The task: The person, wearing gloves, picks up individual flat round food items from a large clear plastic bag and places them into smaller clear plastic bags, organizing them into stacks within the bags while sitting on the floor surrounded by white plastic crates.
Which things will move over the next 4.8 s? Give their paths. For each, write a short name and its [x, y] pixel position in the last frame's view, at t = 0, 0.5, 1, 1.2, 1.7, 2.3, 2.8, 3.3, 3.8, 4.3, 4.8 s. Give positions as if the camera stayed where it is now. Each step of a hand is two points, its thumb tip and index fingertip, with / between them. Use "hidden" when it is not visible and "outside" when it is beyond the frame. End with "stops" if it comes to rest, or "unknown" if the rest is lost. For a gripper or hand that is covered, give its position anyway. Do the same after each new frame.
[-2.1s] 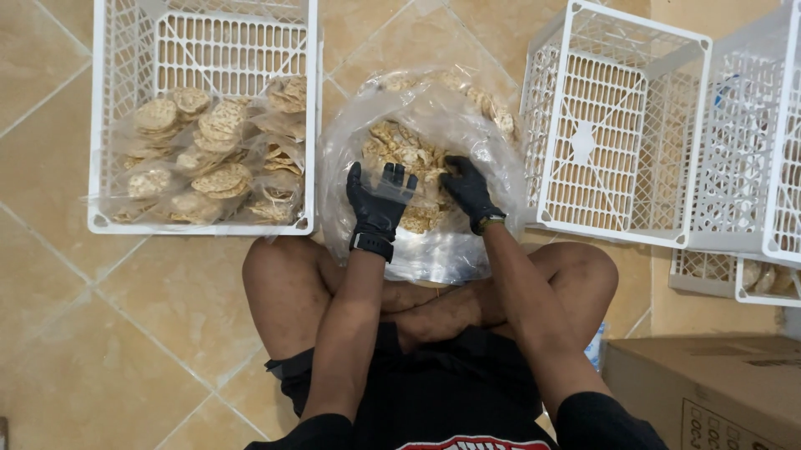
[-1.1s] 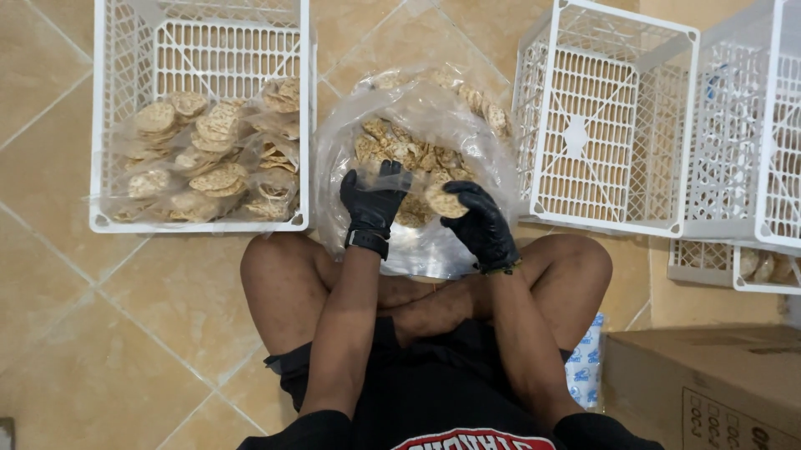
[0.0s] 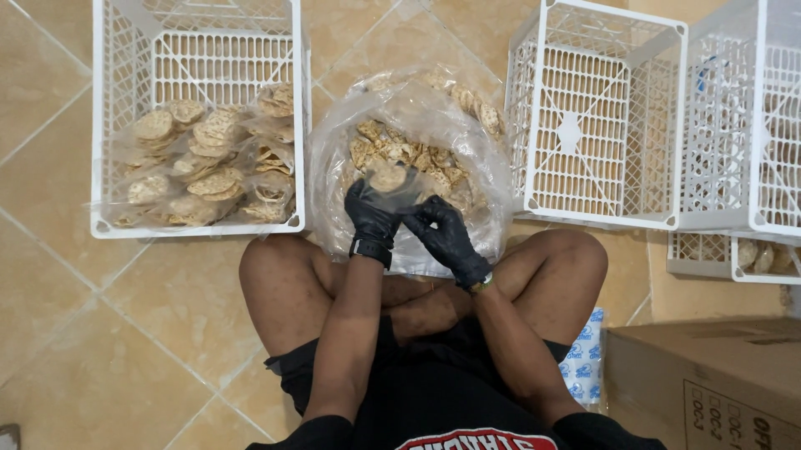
flat round tan chip: [388, 179] [363, 191] stops
left hand: [364, 175]/[380, 161] [330, 169]/[345, 171] [326, 178]/[348, 171] [324, 172]/[346, 174] [323, 172]/[343, 171] [326, 170]/[345, 170] [327, 173]/[345, 175] stops
right hand: [399, 219]/[404, 213] [416, 213]/[426, 186] [459, 189]/[463, 174] [457, 190]/[462, 175] [459, 189]/[465, 174] [459, 189]/[465, 174] [458, 189]/[463, 173] [454, 190]/[460, 174] [454, 191]/[459, 176] [449, 191]/[454, 176] [415, 160]/[421, 139]

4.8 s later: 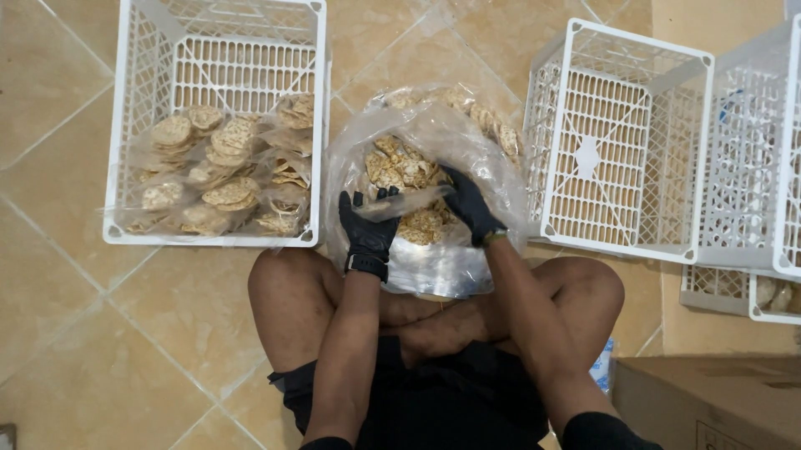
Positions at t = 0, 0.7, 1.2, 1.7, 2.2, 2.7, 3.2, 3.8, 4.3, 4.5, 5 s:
small clear plastic bag: [398, 204] [386, 190] [391, 209] [388, 204] [385, 195] [388, 189] [389, 191] stops
flat round tan chip: hidden hidden hidden [407, 157] [402, 168] [452, 169] [461, 176] [475, 179] [446, 188] [451, 185] [429, 187]
left hand: [343, 189]/[359, 193] [349, 184]/[367, 173] [349, 187]/[367, 173] [352, 189]/[367, 183] [354, 187]/[371, 183] [337, 187]/[353, 190] [339, 188]/[355, 188] [342, 185]/[357, 188] [347, 181]/[360, 184] [342, 182]/[356, 187] [350, 178]/[362, 179]
right hand: [432, 180]/[438, 158] [438, 149]/[452, 144] [420, 151]/[418, 135] [420, 176]/[414, 160] [409, 167]/[405, 163] [463, 176]/[457, 179] [477, 179]/[460, 182] [490, 185]/[474, 190] [460, 186]/[450, 193] [464, 184]/[453, 190] [453, 197]/[431, 195]

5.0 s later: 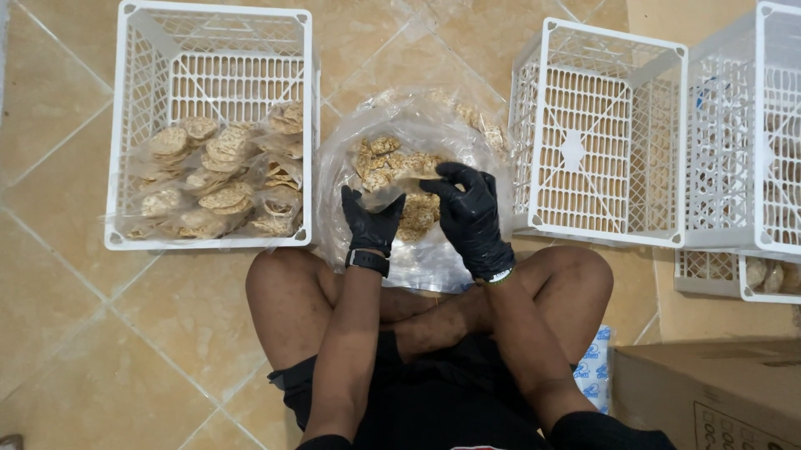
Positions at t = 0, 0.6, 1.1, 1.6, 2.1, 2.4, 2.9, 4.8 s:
flat round tan chip: [422, 179] [407, 190] [398, 194] [393, 198] [393, 201] [390, 202] [382, 199] hidden
left hand: [346, 178]/[359, 181] [361, 174]/[374, 187] [388, 180]/[383, 171] [357, 167]/[374, 176] [356, 176]/[389, 176] [354, 181]/[388, 176] [353, 179]/[383, 172] [348, 156]/[378, 144]
right hand: [446, 188]/[424, 186] [404, 216]/[407, 206] [405, 214]/[410, 193] [422, 207]/[428, 208] [413, 202]/[418, 198] [411, 205]/[410, 201] [417, 205]/[414, 204] [437, 143]/[450, 149]

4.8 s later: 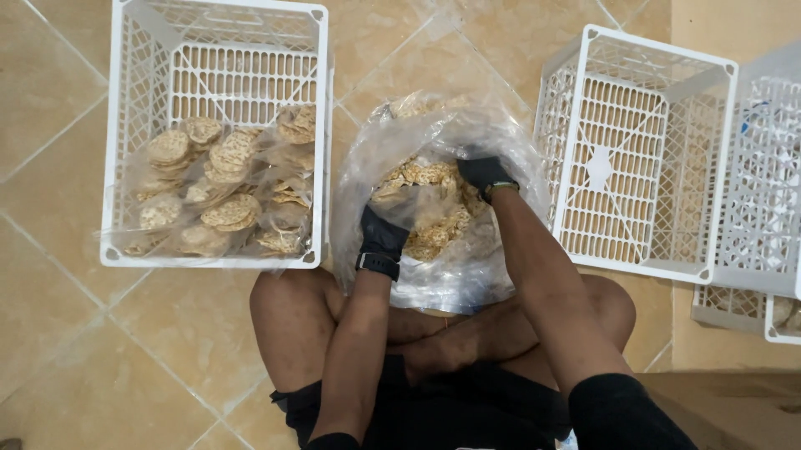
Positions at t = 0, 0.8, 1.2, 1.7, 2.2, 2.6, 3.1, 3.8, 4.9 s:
flat round tan chip: hidden [473, 178] [434, 199] [406, 195] [403, 200] [408, 202] hidden hidden hidden
left hand: [358, 171]/[390, 157] [356, 179]/[387, 181] [366, 175]/[389, 184] [368, 172]/[372, 192] [365, 173]/[358, 201] [373, 170]/[362, 194] [385, 177]/[369, 189] [376, 176]/[375, 197] [387, 184]/[407, 186]
right hand: [452, 153]/[465, 157] [493, 179]/[499, 168] [442, 188]/[444, 177] [420, 221]/[430, 177] [410, 218]/[420, 184] [425, 198]/[422, 192] [415, 205]/[423, 185] [425, 216]/[435, 210] [414, 227]/[411, 218]

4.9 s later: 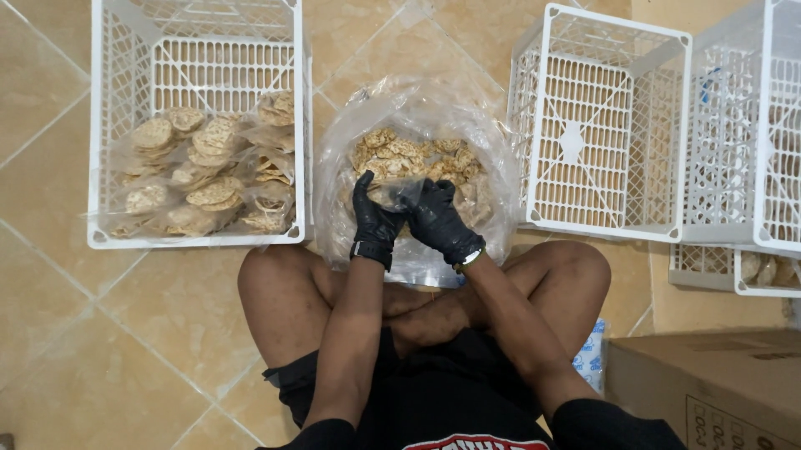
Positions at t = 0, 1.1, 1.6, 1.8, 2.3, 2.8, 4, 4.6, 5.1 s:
small clear plastic bag: [394, 194] [380, 199] [387, 199] [390, 187] [383, 179] [387, 178] [391, 184] stops
flat round tan chip: hidden hidden hidden [428, 162] [428, 165] [432, 157] [400, 179] [391, 183] [387, 190]
left hand: [374, 169]/[394, 172] [347, 177]/[373, 166] [355, 176]/[376, 171] [352, 173]/[377, 171] [347, 168]/[373, 169] [344, 167]/[375, 167] [354, 161]/[384, 170] [359, 163]/[388, 169] [369, 166]/[392, 173]
right hand: [403, 211]/[399, 201] [429, 143]/[437, 136] [420, 164]/[424, 154] [428, 169]/[425, 144] [426, 171]/[423, 143] [439, 162]/[445, 144] [411, 192]/[401, 184] [410, 168]/[404, 163] [401, 203]/[398, 193]

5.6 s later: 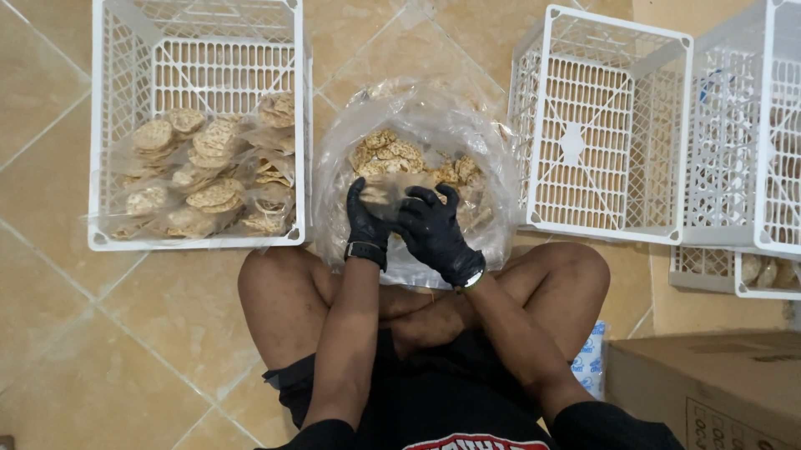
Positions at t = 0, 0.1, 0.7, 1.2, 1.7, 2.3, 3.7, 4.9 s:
small clear plastic bag: [386, 196] [383, 195] [395, 190] [404, 188] [406, 187] [411, 177] [384, 190] [382, 198]
large clear plastic bag of chips: [417, 183] [417, 183] [419, 180] [443, 170] [440, 177] [441, 178] [432, 174] [432, 174]
left hand: [367, 174]/[381, 175] [360, 173]/[374, 177] [362, 169]/[375, 172] [373, 164]/[387, 154] [382, 166]/[391, 159] [389, 160]/[407, 147] [358, 178]/[371, 168] [358, 179]/[371, 176]
right hand: [388, 222]/[396, 221] [393, 216]/[395, 211] [435, 144]/[438, 144] [489, 106]/[484, 88] [452, 135]/[470, 128] [454, 129]/[471, 123] [437, 168]/[442, 160] [438, 169]/[438, 165]

